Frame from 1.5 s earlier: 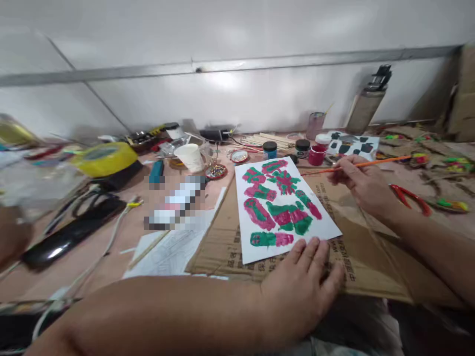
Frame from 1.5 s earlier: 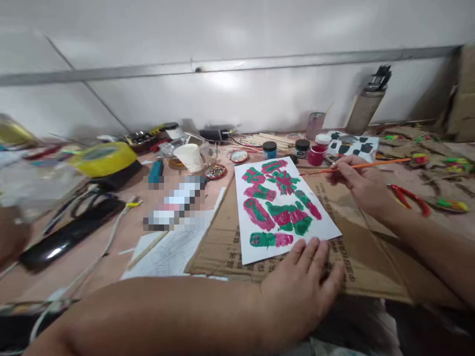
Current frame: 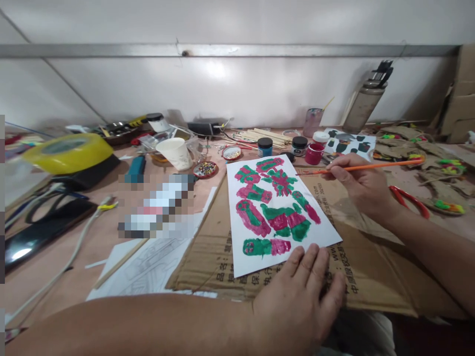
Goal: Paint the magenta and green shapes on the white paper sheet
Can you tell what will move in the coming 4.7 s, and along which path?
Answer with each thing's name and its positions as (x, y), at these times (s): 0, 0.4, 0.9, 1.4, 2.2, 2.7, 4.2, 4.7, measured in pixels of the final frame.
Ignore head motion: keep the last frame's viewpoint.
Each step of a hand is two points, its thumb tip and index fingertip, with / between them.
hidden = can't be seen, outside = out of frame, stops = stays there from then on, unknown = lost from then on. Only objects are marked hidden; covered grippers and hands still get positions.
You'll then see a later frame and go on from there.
orange paintbrush: (358, 168) (379, 175) (376, 182) (364, 199) (345, 226) (354, 228) (347, 231) (351, 230)
left hand: (332, 309)/(343, 273) (328, 306)/(340, 270) (329, 303)/(337, 265) stops
right hand: (327, 168)/(324, 174) (344, 174)/(340, 182) (337, 184)/(334, 193) (325, 209)/(322, 212) (315, 240)/(308, 244) (324, 244)/(317, 248) (315, 248)/(310, 255) (315, 245)/(311, 251)

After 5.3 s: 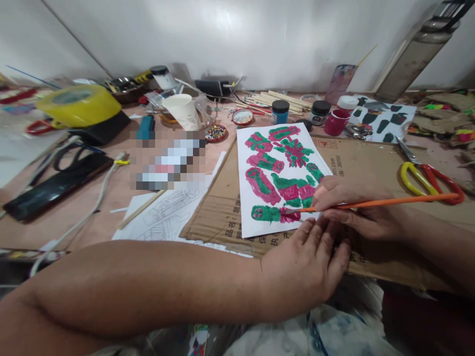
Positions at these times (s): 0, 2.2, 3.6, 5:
orange paintbrush: (370, 204) hidden (320, 185) (326, 167)
left hand: (331, 269)/(346, 241) (332, 270)/(347, 240) (340, 271)/(352, 241) (342, 272)/(350, 240)

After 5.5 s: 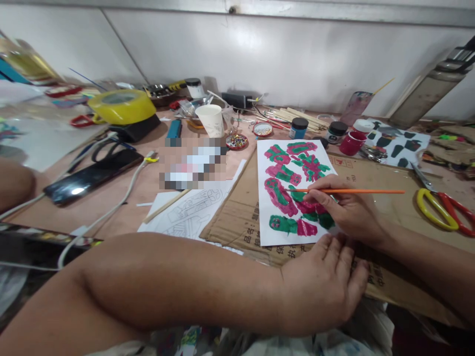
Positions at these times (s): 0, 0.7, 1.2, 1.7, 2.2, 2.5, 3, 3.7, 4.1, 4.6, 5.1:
orange paintbrush: (345, 192) (352, 196) (349, 202) (361, 202) (350, 174) (354, 169) (343, 153) (326, 146) (323, 175) (330, 153) (318, 138)
right hand: (307, 191)/(306, 198) (313, 198)/(316, 208) (301, 204)/(299, 210) (312, 208)/(311, 216) (322, 174)/(327, 181) (331, 164)/(328, 175) (317, 149)/(318, 160) (297, 150)/(297, 161) (294, 176)/(287, 179) (302, 151)/(299, 158) (294, 136)/(299, 147)

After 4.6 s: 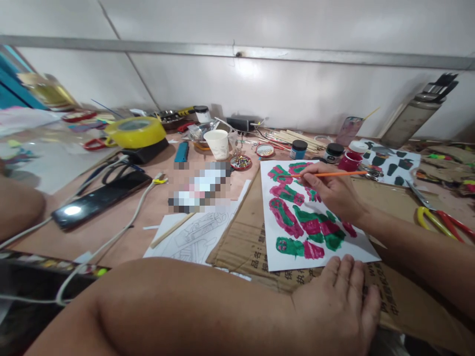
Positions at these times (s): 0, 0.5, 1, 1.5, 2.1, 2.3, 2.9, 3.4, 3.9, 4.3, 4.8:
orange paintbrush: (331, 175) (318, 160) (320, 159) (319, 160) (326, 162) (330, 163) (329, 165) (324, 177) (323, 176) (322, 176) (331, 186)
right hand: (304, 173)/(302, 179) (296, 158)/(301, 168) (301, 158)/(305, 166) (298, 159)/(302, 168) (307, 162)/(310, 168) (309, 161)/(313, 169) (312, 165)/(313, 172) (298, 176)/(297, 180) (298, 174)/(298, 179) (299, 176)/(299, 180) (310, 184)/(309, 188)

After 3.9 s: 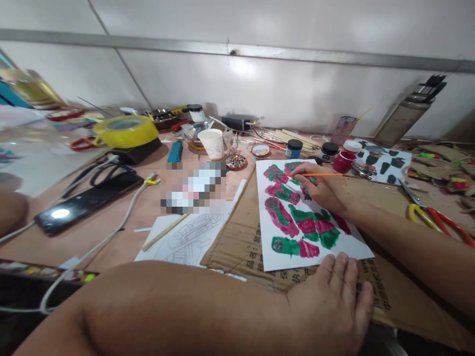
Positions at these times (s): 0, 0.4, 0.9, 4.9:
orange paintbrush: (318, 175) (317, 175) (326, 185) hidden
black jar lid: (318, 160) (318, 160) (318, 160) (348, 155)
left hand: (363, 320)/(371, 284) (363, 318)/(371, 284) (360, 316)/(369, 283) (351, 309)/(358, 281)
right hand: (293, 174)/(293, 179) (294, 175)/(294, 180) (305, 183)/(304, 187) (346, 165)/(339, 160)

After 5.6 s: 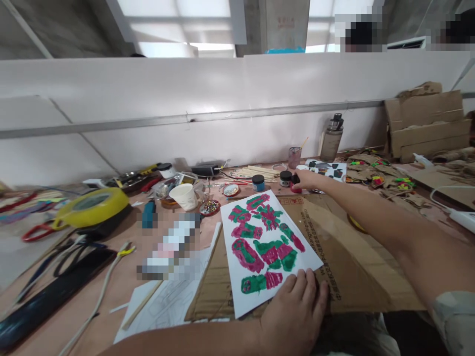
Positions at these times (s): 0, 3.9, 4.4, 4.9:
magenta paint jar: (295, 186) (314, 223) (301, 183) (299, 185)
black jar lid: (295, 179) (327, 212) (301, 175) (298, 180)
white paper with pencil sketches: (165, 302) (165, 302) (165, 302) (186, 326)
left hand: (318, 312)/(325, 283) (363, 280)/(309, 236) unknown
right hand: (293, 189)/(292, 180) (314, 229)/(307, 204) (291, 181)/(299, 177) (322, 268)/(303, 241)

